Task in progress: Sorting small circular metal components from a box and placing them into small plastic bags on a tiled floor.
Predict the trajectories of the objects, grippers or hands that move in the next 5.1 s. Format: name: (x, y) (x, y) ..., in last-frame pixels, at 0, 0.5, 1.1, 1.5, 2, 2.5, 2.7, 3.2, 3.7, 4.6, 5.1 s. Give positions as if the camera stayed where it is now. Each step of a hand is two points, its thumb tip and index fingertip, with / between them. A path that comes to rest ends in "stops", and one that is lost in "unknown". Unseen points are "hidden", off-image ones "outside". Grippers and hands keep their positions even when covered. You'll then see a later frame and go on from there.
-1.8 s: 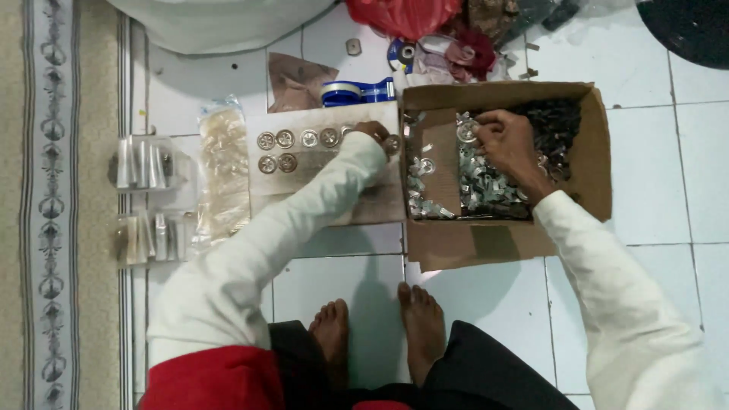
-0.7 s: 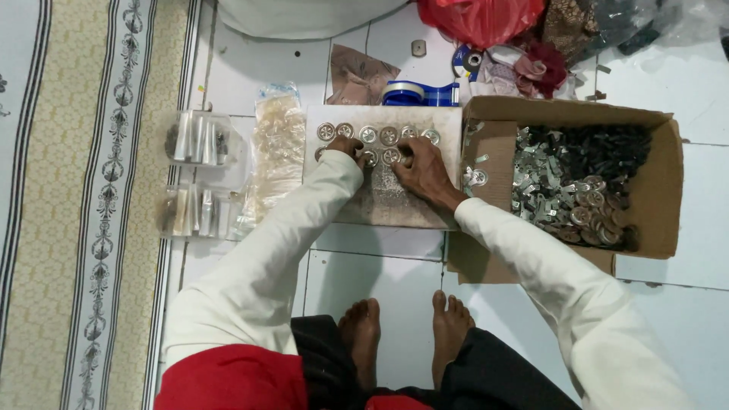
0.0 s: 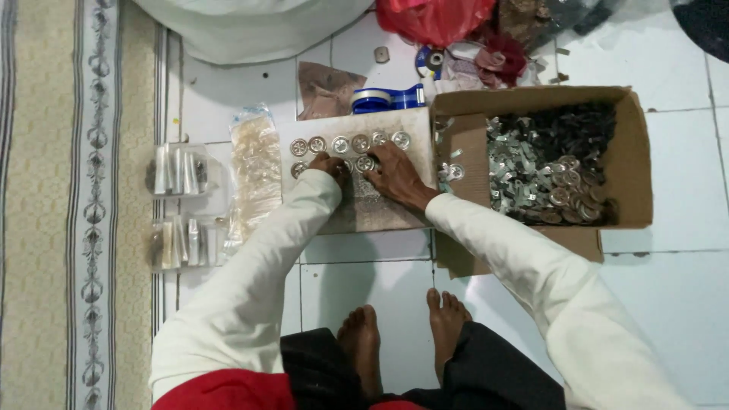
round silver metal disc: (343, 166) (361, 155) stops
round silver metal disc: (364, 164) (383, 151) stops
round silver metal disc: hidden hidden hidden hidden (459, 141) (418, 151) (417, 156) (421, 150) (425, 146) stops
left hand: (341, 174)/(342, 166) (451, 160)/(456, 154) (562, 195)/(574, 191) (574, 195)/(576, 191) (397, 144)/(397, 134) (394, 149)/(396, 141) (398, 144)/(390, 144) (404, 161)/(403, 149) (409, 141)/(402, 144) (584, 188)/(579, 182) (570, 189)/(578, 179)
right hand: (366, 174)/(367, 153) (515, 132)/(516, 115) (619, 183)/(626, 189) (652, 169)/(653, 180) (466, 136)/(465, 123) (425, 142)/(418, 139) (421, 148)/(420, 135) (422, 154)/(420, 140) (436, 137)/(436, 120) (615, 180)/(620, 189) (622, 181)/(639, 178)

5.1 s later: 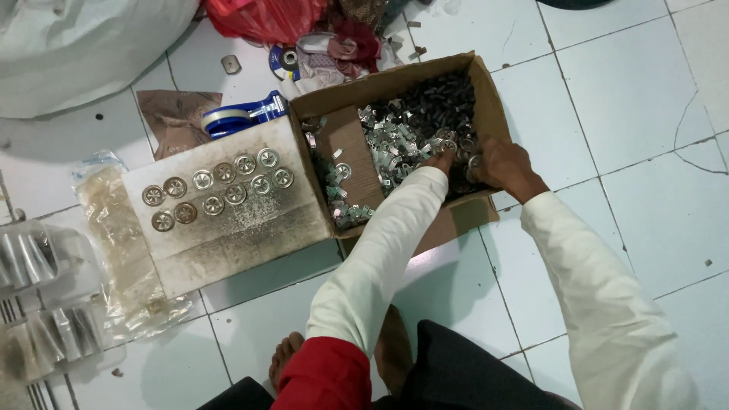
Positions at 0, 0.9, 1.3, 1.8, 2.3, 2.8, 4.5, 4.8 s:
round silver metal disc: hidden (232, 197) (168, 247) (168, 248) (168, 245) (161, 250) stops
round silver metal disc: (474, 166) (336, 156) (213, 232) (191, 240) stops
round silver metal disc: hidden hidden hidden hidden hidden hidden (446, 138) (328, 162)
left hand: (444, 170)/(449, 158) (229, 209)/(225, 199) (160, 254)/(154, 252) (156, 256)/(154, 249) (158, 251)/(152, 245) (312, 198)/(316, 188) (414, 177)/(415, 171) (239, 203)/(232, 197)
right hand: (473, 166)/(487, 158) (333, 167)/(334, 153) (195, 250)/(197, 235) (173, 261)/(168, 247) (186, 256)/(175, 241) (380, 157)/(377, 143) (446, 139)/(450, 131) (337, 157)/(340, 143)

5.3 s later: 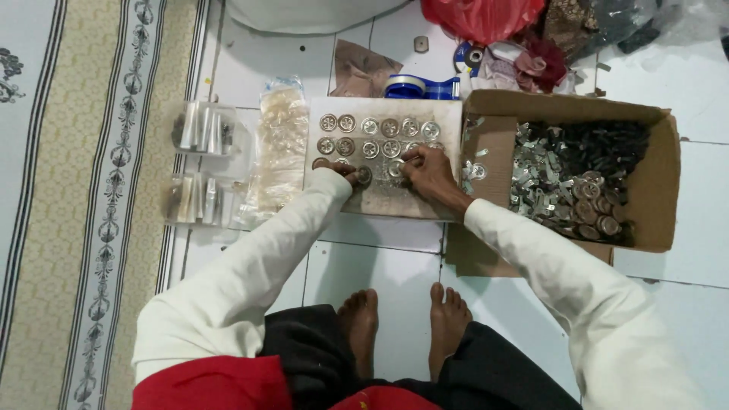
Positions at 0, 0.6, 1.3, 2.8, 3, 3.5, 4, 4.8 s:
round silver metal disc: (362, 175) (369, 173) (388, 168) stops
round silver metal disc: hidden hidden hidden hidden hidden (406, 150) (419, 173) (435, 170)
round silver metal disc: hidden hidden hidden hidden (632, 184) (468, 156) (444, 172) (458, 170)
left hand: (362, 179)/(357, 173) (364, 177)/(359, 170) (484, 167)/(485, 164) (563, 216)/(570, 205) (571, 192)/(567, 194) (398, 155)/(399, 144) (417, 174)/(416, 167) (510, 173)/(510, 169)
right hand: (406, 169)/(402, 160) (395, 173)/(396, 164) (605, 157)/(608, 149) (653, 203)/(651, 209) (636, 185)/(632, 180) (477, 156)/(476, 147) (450, 168)/(446, 163) (630, 169)/(631, 160)

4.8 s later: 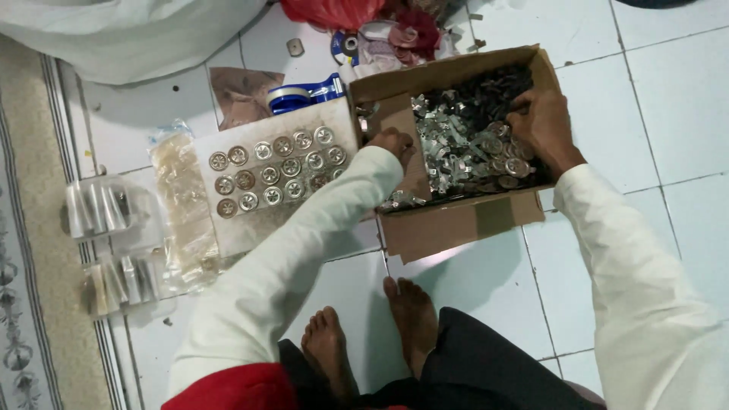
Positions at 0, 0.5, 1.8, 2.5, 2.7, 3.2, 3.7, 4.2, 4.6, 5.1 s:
round silver metal disc: hidden hidden (286, 154) (280, 237) stops
round silver metal disc: hidden hidden (421, 131) (300, 230) stops
small clear plastic bag: hidden hidden hidden hidden hidden hidden hidden hidden (230, 229) (194, 170)
left hand: (411, 149)/(411, 145) (496, 148)/(506, 132) (293, 153)/(290, 147) (298, 212)/(294, 204) (266, 205)/(264, 204) (314, 266)/(311, 272) (235, 231)/(223, 220) (238, 236)/(235, 227) (222, 214)/(221, 210) (206, 156)/(215, 166)
right hand: (514, 112)/(513, 102) (521, 146)/(523, 147) (433, 123)/(431, 115) (328, 202)/(320, 188) (338, 184)/(328, 174) (351, 233)/(344, 226) (361, 232)/(353, 224) (335, 230)/(329, 222) (236, 220)/(229, 211) (188, 180)/(195, 168)

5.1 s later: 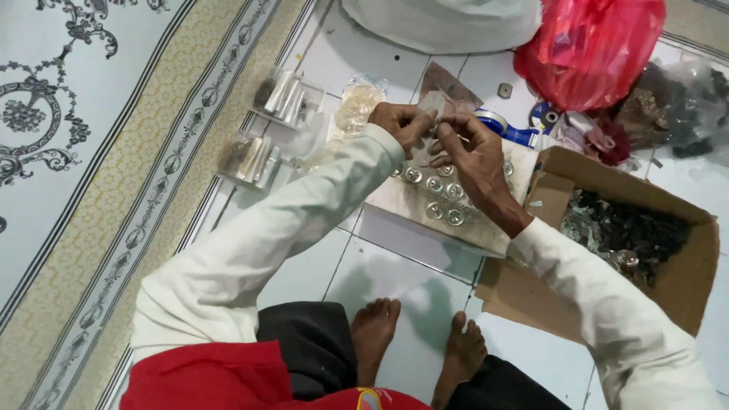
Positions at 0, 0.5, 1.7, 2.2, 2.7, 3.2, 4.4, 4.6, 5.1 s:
small clear plastic bag: (428, 123) (470, 130) (437, 114) (453, 128) (449, 123) (454, 118) (450, 115) (446, 112) (452, 122)
left hand: (433, 119)/(430, 131) (478, 138)/(472, 149) (450, 137)/(439, 122) (435, 121)/(440, 118) (440, 121)/(443, 120) (442, 117)/(437, 125) (447, 124)/(440, 131) (451, 124)/(444, 128) (448, 112)/(441, 119)
right hand: (442, 126)/(439, 122) (479, 151)/(482, 134) (465, 126)/(473, 111) (466, 129)/(474, 119) (462, 133)/(451, 127) (456, 145)/(455, 133) (466, 138)/(461, 123) (458, 144)/(461, 117) (487, 166)/(496, 151)

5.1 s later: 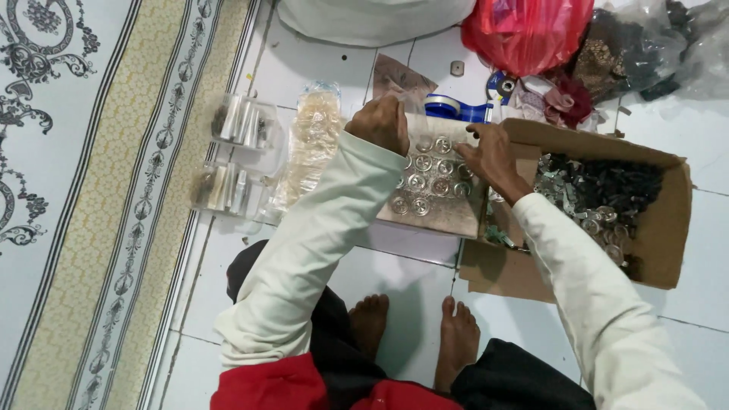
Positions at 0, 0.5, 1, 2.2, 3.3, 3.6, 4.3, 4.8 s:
round silver metal disc: (424, 145) (424, 145) (424, 145) hidden (420, 146) (423, 133) (438, 69) hidden
left hand: (401, 102)/(397, 110) (391, 101)/(388, 106) (392, 100)/(388, 103) (381, 92)/(383, 99) (373, 98)/(373, 103) (372, 99)/(372, 104) (373, 98)/(371, 98) (367, 95)/(369, 99)
right hand: (460, 146)/(467, 129) (452, 152)/(465, 139) (442, 150)/(452, 139) (414, 107)/(418, 95) (419, 143)/(414, 123) (414, 144)/(414, 131) (440, 77)/(453, 59) (415, 88)/(418, 87)

